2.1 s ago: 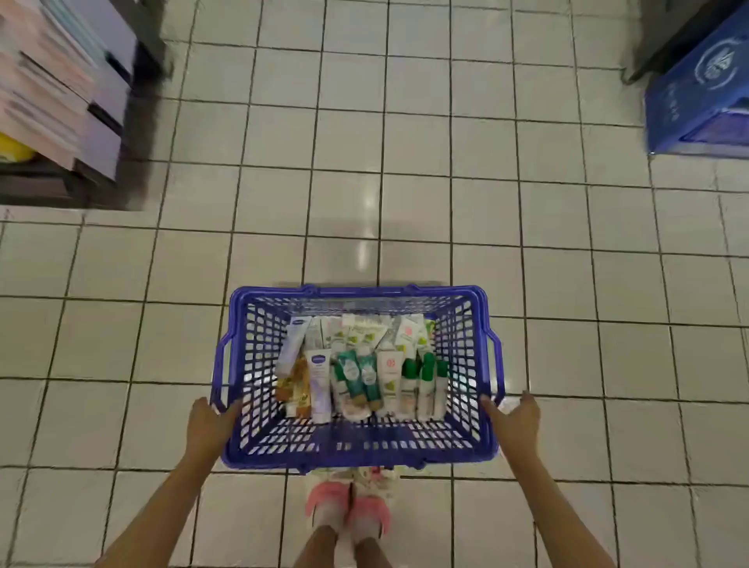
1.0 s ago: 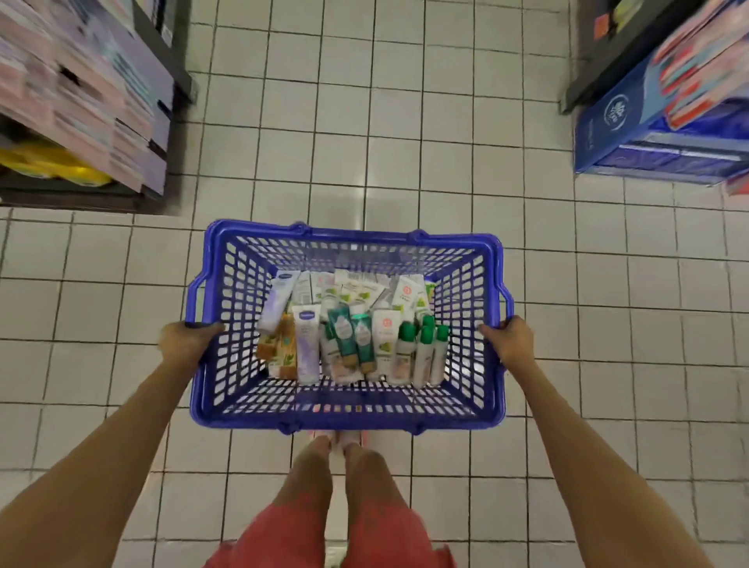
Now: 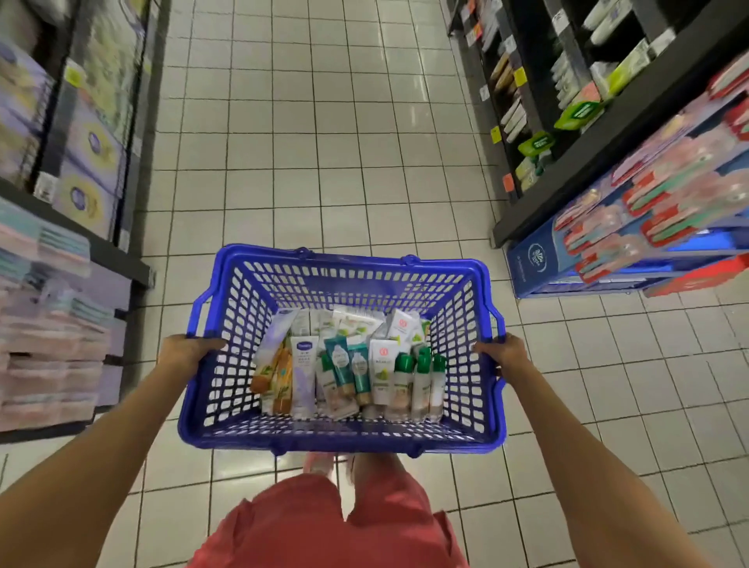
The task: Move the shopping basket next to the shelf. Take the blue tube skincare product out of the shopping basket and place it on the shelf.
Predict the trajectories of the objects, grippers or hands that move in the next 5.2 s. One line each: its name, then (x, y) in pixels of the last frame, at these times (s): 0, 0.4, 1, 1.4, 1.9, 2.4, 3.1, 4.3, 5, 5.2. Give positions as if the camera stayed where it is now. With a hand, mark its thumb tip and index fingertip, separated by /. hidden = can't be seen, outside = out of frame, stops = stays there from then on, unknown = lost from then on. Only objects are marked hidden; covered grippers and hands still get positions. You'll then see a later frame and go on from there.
blue plastic shopping basket: (345, 351) (380, 208) (404, 74) (417, 5) outside outside (393, 18) (388, 24) stops
teal tube with gold cap: (341, 365) (341, 365) (341, 365) (341, 365) (341, 365) (341, 365) (341, 365) (386, 41) (368, 32) (375, 19)
teal tube with gold cap: (360, 371) (360, 371) (360, 371) (360, 371) (360, 371) (360, 371) (360, 371) (360, 371) (389, 45) (396, 32)
left hand: (227, 349)/(208, 347) (281, 193)/(264, 197) (331, 58)/(320, 62) outside outside outside (355, 4)/(346, 7) (391, 41)/(377, 43) (373, 33)/(371, 34) (377, 17)/(376, 23)
right hand: (468, 349)/(485, 347) (483, 202)/(495, 204) (491, 62)/(501, 64) (496, 4)/outside outside outside (440, 10)/(447, 15) (406, 35)/(407, 40) (394, 47)/(396, 47) (394, 31)/(397, 38)

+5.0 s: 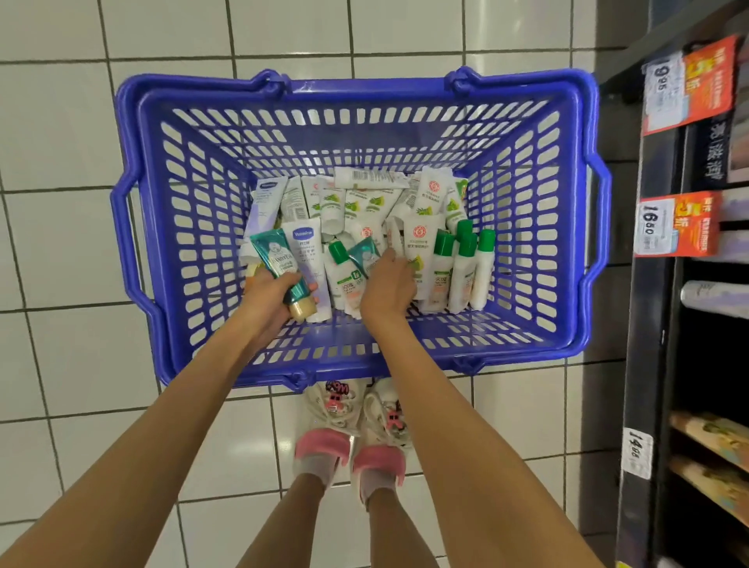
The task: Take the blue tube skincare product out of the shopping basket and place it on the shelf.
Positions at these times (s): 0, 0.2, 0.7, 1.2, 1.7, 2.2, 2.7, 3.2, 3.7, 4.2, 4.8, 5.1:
teal tube with gold cap: (282, 271) (295, 261) (722, 417) outside outside hidden hidden hidden hidden hidden hidden hidden
teal tube with gold cap: (366, 256) (391, 252) outside outside outside hidden hidden hidden hidden hidden hidden hidden
left hand: (299, 274)/(297, 259) (302, 268)/(307, 251) (698, 429)/(718, 464) outside outside unknown
right hand: (383, 275)/(392, 258) (379, 268)/(393, 268) outside outside outside unknown

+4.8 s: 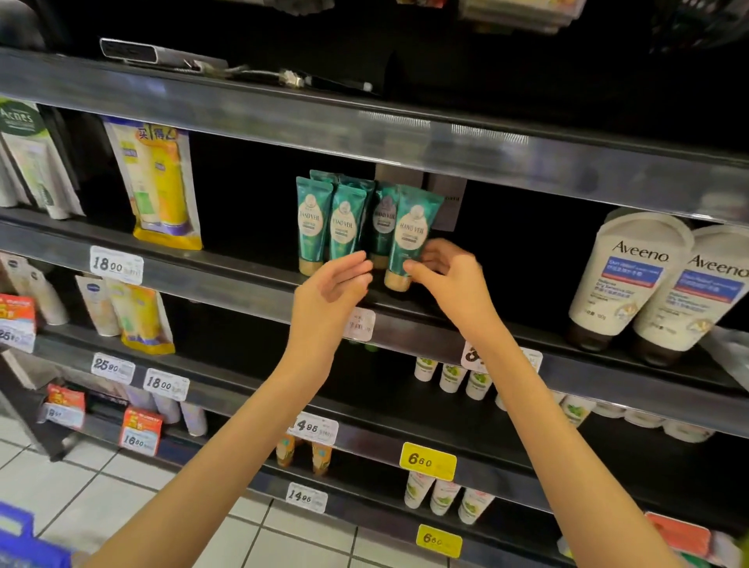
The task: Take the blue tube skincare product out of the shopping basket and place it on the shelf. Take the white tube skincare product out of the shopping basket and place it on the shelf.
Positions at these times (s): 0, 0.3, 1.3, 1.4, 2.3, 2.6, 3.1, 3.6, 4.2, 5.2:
teal tube with gold cap: (410, 235) (386, 237) hidden hidden hidden hidden hidden hidden hidden (381, 235)
white tube with red logo and green leaves: hidden hidden hidden hidden outside outside outside outside (43, 523) (363, 427)
white tube with red logo and green leaves: hidden hidden hidden hidden outside outside outside outside outside (290, 435)
left hand: (369, 281)/(367, 252) (300, 312)/(301, 288) outside outside outside outside outside outside outside (301, 446)/(310, 420)
right hand: (403, 261)/(407, 250) (377, 267)/(387, 253) outside outside outside outside outside outside (36, 529)/(25, 546) (353, 444)/(346, 425)

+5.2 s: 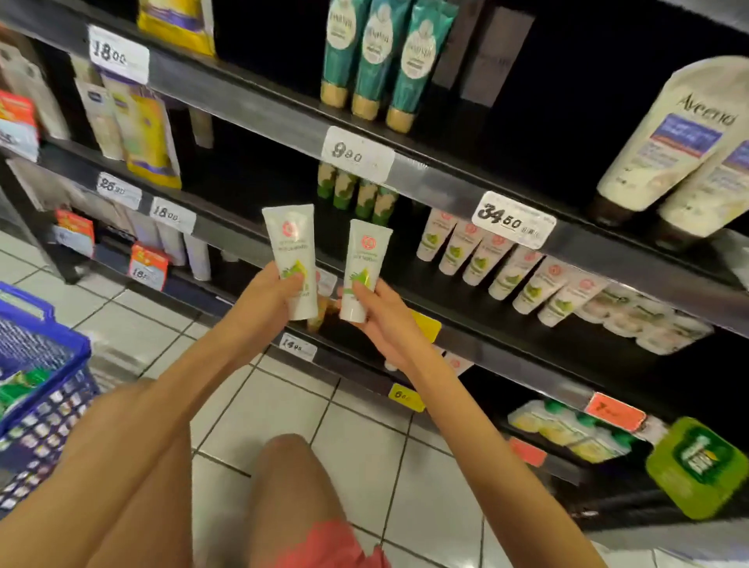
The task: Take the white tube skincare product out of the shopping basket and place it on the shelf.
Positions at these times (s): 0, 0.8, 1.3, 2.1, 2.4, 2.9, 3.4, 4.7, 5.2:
white tube with red logo and green leaves: (363, 269) (462, 268) (461, 261) (459, 250) (453, 251) stops
white tube with red logo and green leaves: (294, 259) (421, 247) (430, 243) stops
white tube with red logo and green leaves: hidden hidden hidden hidden hidden hidden hidden outside (126, 250)
white tube with red logo and green leaves: hidden hidden hidden hidden hidden hidden hidden outside (194, 268)
left hand: (303, 274)/(313, 256) (412, 267)/(415, 245) (418, 269)/(422, 248) (418, 261)/(416, 242) (392, 263)/(389, 240) outside outside outside (150, 276)/(155, 272)
right hand: (351, 284)/(347, 270) (442, 284)/(453, 269) (436, 284)/(452, 269) (436, 273)/(454, 267) (446, 279)/(464, 273) (102, 359)/(93, 346) outside outside (191, 288)/(186, 275)

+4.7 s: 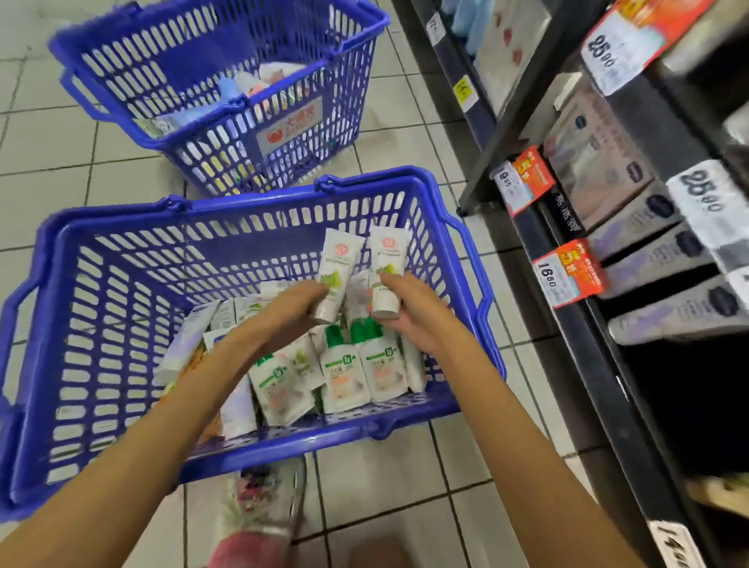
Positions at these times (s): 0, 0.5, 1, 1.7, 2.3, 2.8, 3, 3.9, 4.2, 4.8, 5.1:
white tube with red logo and green leaves: (336, 273) outside hidden hidden hidden hidden hidden hidden hidden hidden hidden
white tube with red logo and green leaves: (387, 269) outside hidden hidden hidden hidden hidden hidden hidden hidden hidden
left hand: (323, 304)/(323, 297) outside unknown
right hand: (378, 276)/(378, 278) outside unknown

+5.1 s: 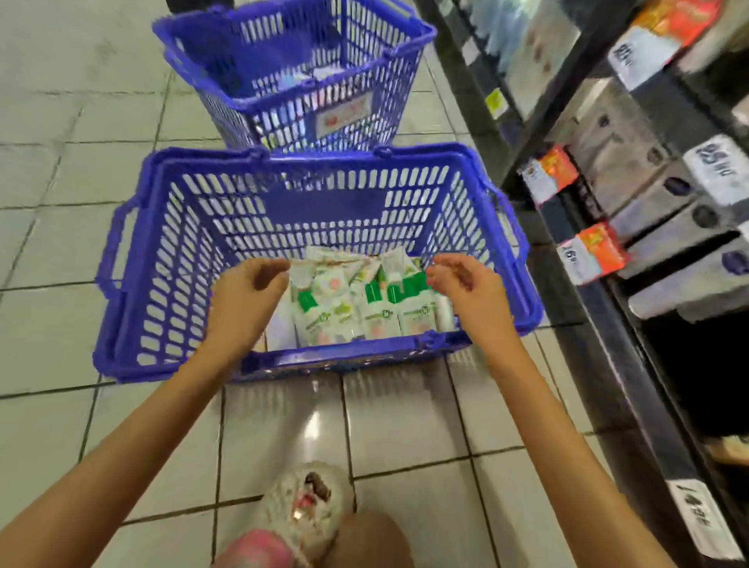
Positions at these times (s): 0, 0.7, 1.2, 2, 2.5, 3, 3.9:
white tube with red logo and green leaves: hidden (300, 272) (296, 267) (284, 254) (347, 244) outside hidden
white tube with red logo and green leaves: hidden (339, 301) (339, 301) (345, 257) (425, 247) outside hidden
left hand: (283, 274)/(287, 264) (303, 254)/(293, 269) (303, 265)/(295, 266) (276, 247)/(288, 249) (345, 258)/(366, 263) outside unknown
right hand: (432, 273)/(430, 261) (356, 253)/(349, 255) (348, 266)/(342, 269) (334, 262)/(332, 255) (411, 258)/(403, 255) outside unknown

